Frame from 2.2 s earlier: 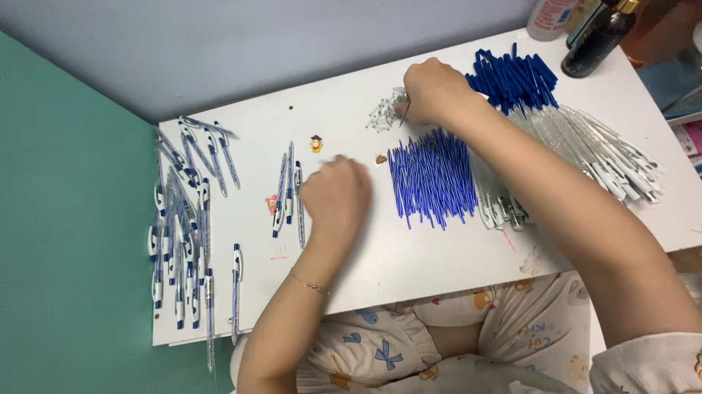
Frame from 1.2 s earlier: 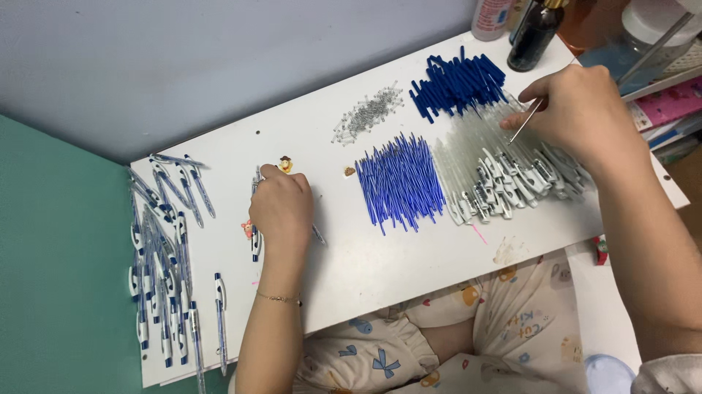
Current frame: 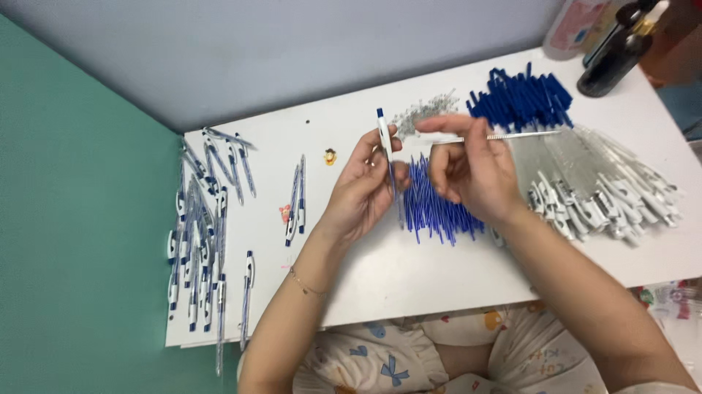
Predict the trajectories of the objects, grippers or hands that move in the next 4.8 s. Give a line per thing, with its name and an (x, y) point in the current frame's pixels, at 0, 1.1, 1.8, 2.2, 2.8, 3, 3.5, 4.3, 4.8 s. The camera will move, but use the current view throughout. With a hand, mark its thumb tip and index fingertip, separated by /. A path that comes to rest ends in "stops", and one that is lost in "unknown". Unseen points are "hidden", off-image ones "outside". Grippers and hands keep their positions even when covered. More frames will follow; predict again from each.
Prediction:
thin metal tweezers: (499, 137) (475, 161) (509, 134) (524, 128) (502, 136) (491, 132) (481, 146) (573, 106) (499, 118)
clear pen with white clip: (391, 164) (398, 172) (403, 169) (423, 177) (422, 174) (410, 162) (405, 167) (400, 158) hidden
dark blue pen plunger: (380, 113) (392, 119) (410, 123) (453, 137) (443, 151) (431, 144) (432, 152) (466, 122) hidden
left hand: (386, 157)/(396, 128) (391, 162)/(409, 134) (399, 169)/(422, 145) (413, 177)/(437, 158) (416, 175)/(436, 162) (410, 167)/(418, 153) (405, 168)/(416, 165) (394, 159)/(403, 149) (375, 167)/(391, 131)
right hand: (487, 118)/(422, 118) (426, 153)/(411, 165) (472, 123)/(442, 131) (472, 99)/(471, 112) (445, 134)/(442, 141) (436, 133)/(441, 142) (437, 134)/(436, 145) (486, 111)/(498, 139) (496, 106)/(507, 99)

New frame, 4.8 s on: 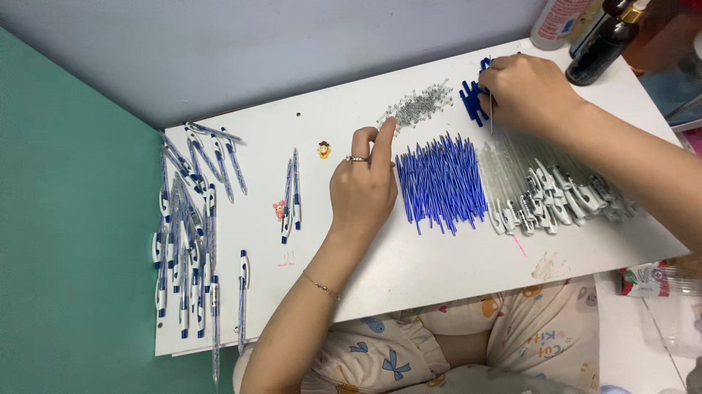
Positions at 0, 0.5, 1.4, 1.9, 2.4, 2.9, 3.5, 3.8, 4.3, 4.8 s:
thin metal tweezers: (490, 109) (486, 111) (484, 133) (482, 86) (519, 102) (486, 133) (560, 138) (597, 141) (658, 146) (656, 172)
clear pen with white clip: hidden hidden (391, 153) (404, 108) (486, 73) (471, 100) (407, 96) (409, 86) (628, 117) (624, 152)
blue ink refill: hidden hidden (395, 156) (395, 115) (421, 151) (428, 145) hidden hidden hidden hidden
left hand: (373, 160)/(390, 122) (378, 158)/(392, 128) (368, 143)/(362, 120) (363, 137)/(363, 132) (414, 158)/(420, 155) (421, 155)/(427, 158) (402, 188)/(394, 189) (426, 182)/(392, 195) (298, 188)/(279, 169) (295, 179)/(282, 171)
right hand: (487, 97)/(498, 90) (484, 104)/(487, 99) (498, 117)/(499, 115) (472, 82)/(481, 87) (485, 47)/(458, 71) (441, 117)/(439, 108) (415, 114)/(425, 102) (405, 99)/(426, 99) (620, 135)/(633, 122) (635, 159)/(640, 164)

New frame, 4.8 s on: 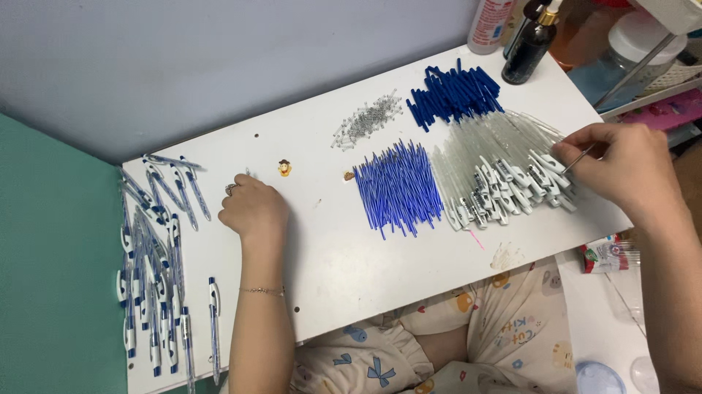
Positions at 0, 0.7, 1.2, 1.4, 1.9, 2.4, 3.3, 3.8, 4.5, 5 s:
thin metal tweezers: (581, 155) (481, 132) (368, 170) (361, 173) (367, 160) (376, 162) hidden hidden (344, 193) (346, 167)
clear pen with white clip: hidden (296, 173) (297, 211) (277, 183) (289, 171) (297, 172) (268, 167) (263, 165) (273, 167) (285, 168)
clear pen with white clip: hidden (285, 173) (291, 216) (276, 213) (267, 261) stops
dark blue pen plunger: hidden (329, 211) (306, 249) (292, 219) (319, 203) (318, 198) (316, 187) (315, 176) (322, 179) (329, 185)
left hand: (259, 198)/(246, 191) (281, 145)/(287, 132) (295, 176)/(289, 174) (271, 154)/(269, 153) (279, 144)/(278, 144) (277, 145)/(279, 153) (223, 145)/(236, 154) (208, 148)/(224, 152) (219, 150)/(232, 151) (238, 148)/(248, 143)
right hand: (562, 145)/(568, 149) (447, 127)/(403, 138) (336, 168)/(324, 189) (337, 178)/(327, 181) (337, 171)/(339, 173) (345, 168)/(349, 171) (362, 147)/(347, 151) (331, 172)/(335, 191) (337, 178)/(341, 192) (348, 183)/(356, 212)

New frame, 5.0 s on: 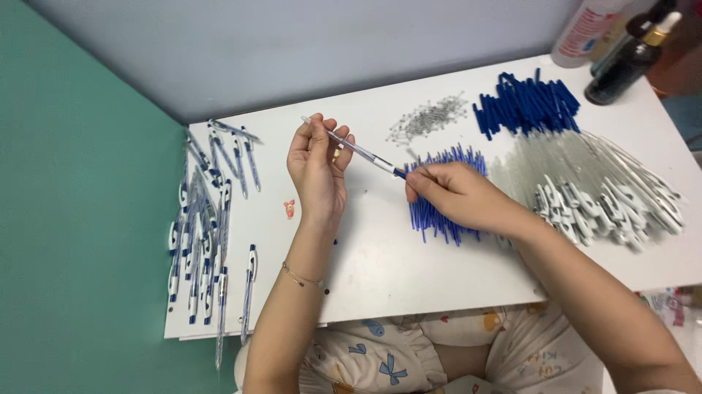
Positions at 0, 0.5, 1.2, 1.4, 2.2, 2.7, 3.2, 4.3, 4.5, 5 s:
thin metal tweezers: (417, 159) (402, 184) (424, 160) (445, 154) (442, 179) (442, 176) (499, 152) hidden hidden (448, 172)
clear pen with white clip: (356, 149) (369, 150) (364, 153) (379, 132) (368, 173) (362, 176) (327, 144) (337, 141) (338, 137) (319, 131)
dark blue pen plunger: (400, 173) (416, 175) hidden hidden hidden hidden (463, 165) hidden hidden hidden
blue ink refill: hidden hidden hidden (379, 132) hidden hidden (378, 150) (389, 153) (389, 155) (421, 160)
left hand: (313, 122)/(321, 119) (330, 122)/(334, 120) (324, 126)/(328, 121) (372, 140)/(336, 104) (412, 172)/(407, 174) (406, 177)/(404, 181) (354, 139)/(363, 136) (373, 137)/(379, 141) (376, 138)/(384, 144) (363, 132)/(370, 138)
right hand: (415, 175)/(417, 206) (414, 183)/(414, 183) (416, 175)/(413, 203) (427, 169)/(423, 197) (428, 178)/(417, 198) (426, 189)/(438, 225) (481, 171)/(464, 192) (530, 80)/(508, 83) (460, 151)/(433, 144) (459, 169)/(453, 169)

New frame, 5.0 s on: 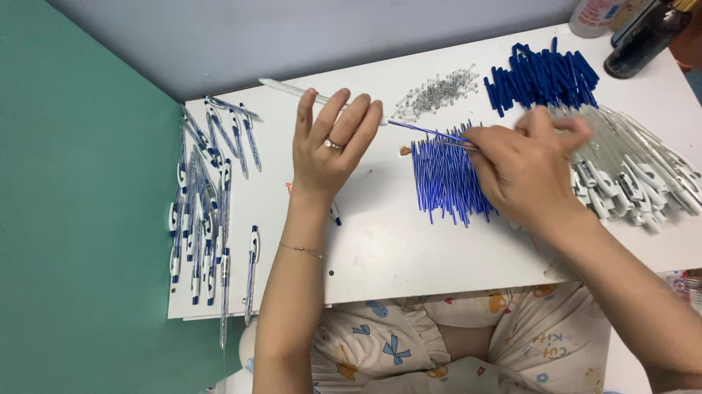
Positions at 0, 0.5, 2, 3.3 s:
thin metal tweezers: (458, 144) (489, 180) (513, 248) (664, 208)
clear pen with white clip: (324, 101) (379, 145) hidden hidden
clear pen with white clip: (332, 210) (332, 210) (332, 210) (396, 115)
blue ink refill: (430, 132) (459, 167) hidden hidden
left hand: (370, 101)/(377, 107) (435, 158)/(433, 147) (466, 192)/(490, 155) (395, 151)/(402, 139)
right hand: (470, 141)/(463, 141) (497, 175)/(488, 174) (469, 233)/(484, 203) (649, 158)/(660, 124)

